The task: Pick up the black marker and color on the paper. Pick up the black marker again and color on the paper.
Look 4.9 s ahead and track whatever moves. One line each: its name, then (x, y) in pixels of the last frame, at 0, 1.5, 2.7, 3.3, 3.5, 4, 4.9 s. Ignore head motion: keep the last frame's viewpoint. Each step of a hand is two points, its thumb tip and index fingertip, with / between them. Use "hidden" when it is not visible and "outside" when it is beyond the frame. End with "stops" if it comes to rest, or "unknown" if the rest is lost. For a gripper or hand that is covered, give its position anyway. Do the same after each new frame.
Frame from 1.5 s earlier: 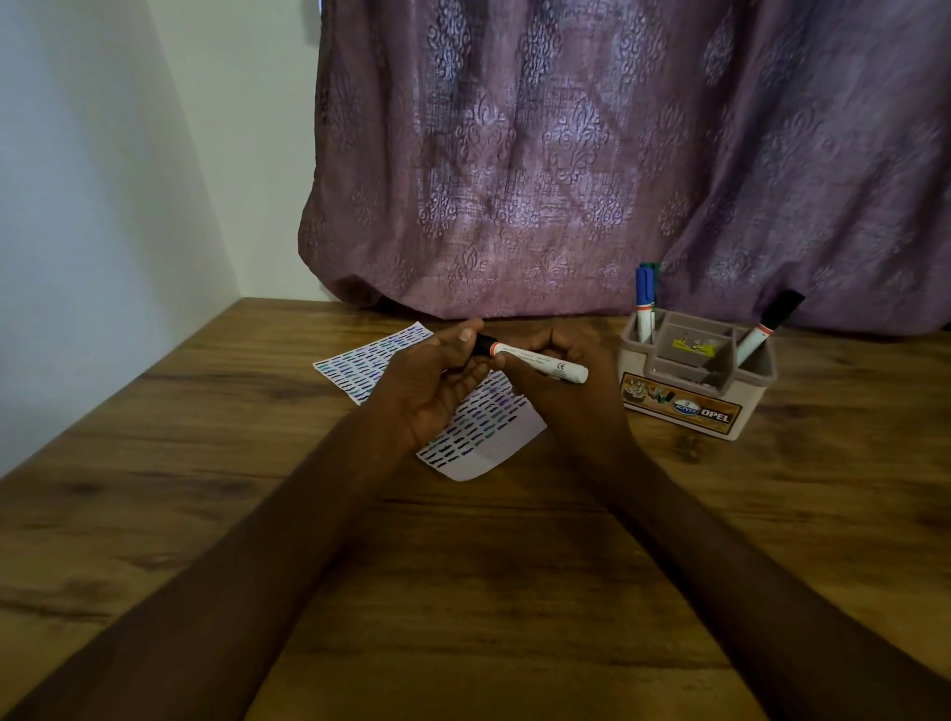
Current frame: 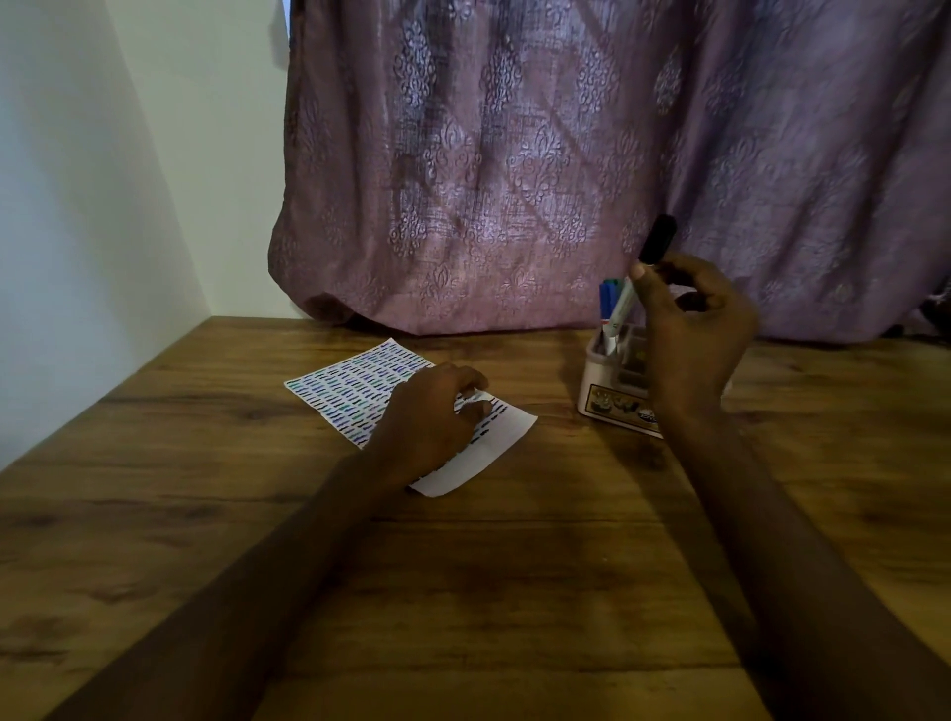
white marker with black cap: (635, 285) (608, 329) stops
white marker with black cap: hidden (728, 331) (520, 364) (496, 380) (494, 379) (488, 376) (552, 374)
left hand: (488, 400)/(485, 377) (492, 406)/(493, 387) (475, 342)/(488, 343) (473, 356)/(482, 355) (471, 357)/(478, 357) (462, 355)/(471, 358) (464, 396)/(471, 399)
right hand: (644, 266)/(656, 258) (718, 316)/(775, 306) (512, 349)/(498, 370) (490, 371)/(480, 397) (484, 371)/(480, 399) (469, 367)/(457, 379) (515, 373)/(507, 382)

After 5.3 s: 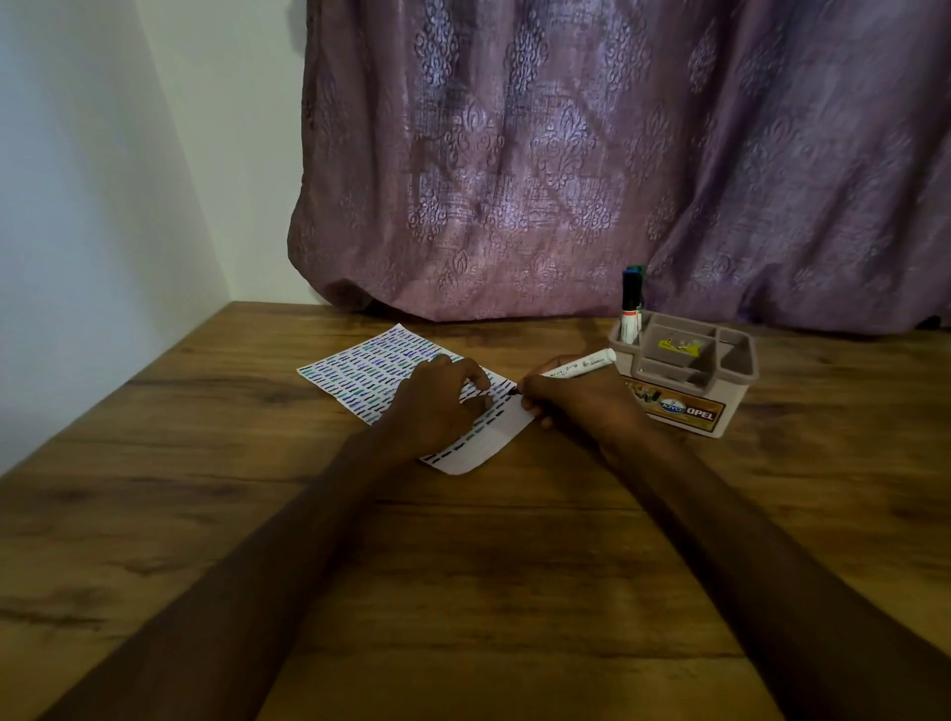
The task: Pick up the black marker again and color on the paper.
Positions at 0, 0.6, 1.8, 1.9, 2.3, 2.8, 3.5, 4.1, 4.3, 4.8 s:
white marker with black cap: (566, 370) (561, 373) (572, 364) (567, 361) (538, 355) (529, 358) (499, 348) (515, 376) (541, 336) (654, 286)
left hand: (492, 395)/(486, 383) (494, 395)/(486, 382) (477, 365)/(485, 366) (460, 348)/(486, 353) (451, 336)/(457, 320) (467, 345)/(474, 335) (446, 328)/(451, 316) (485, 322)/(485, 295) (495, 325)/(491, 305) (520, 399)/(515, 378)
right hand: (523, 387)/(526, 392) (510, 390)/(527, 393) (529, 371)/(536, 381) (526, 361)/(530, 370) (509, 346)/(512, 353) (506, 352)/(502, 357) (485, 359)/(479, 345) (504, 342)/(495, 349) (535, 311)/(534, 305) (664, 263)/(675, 252)

